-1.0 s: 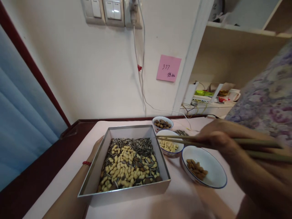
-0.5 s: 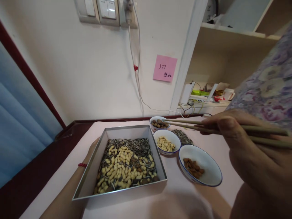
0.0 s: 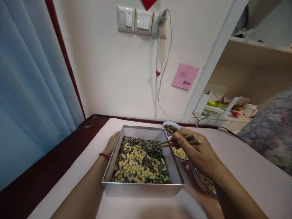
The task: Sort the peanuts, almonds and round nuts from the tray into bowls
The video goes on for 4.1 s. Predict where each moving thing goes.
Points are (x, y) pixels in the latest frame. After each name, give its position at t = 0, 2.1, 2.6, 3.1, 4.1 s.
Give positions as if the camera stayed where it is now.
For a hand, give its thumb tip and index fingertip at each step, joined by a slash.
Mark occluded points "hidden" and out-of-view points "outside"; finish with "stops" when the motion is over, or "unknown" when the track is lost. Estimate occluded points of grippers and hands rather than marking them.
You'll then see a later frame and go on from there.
pair of wooden chopsticks: (178, 142) (171, 163) (179, 164) (252, 171) (173, 160)
right hand: (175, 135)/(174, 144) (170, 159)/(168, 168) (183, 162)/(176, 167) (261, 168)/(246, 166) (172, 156)/(173, 167)

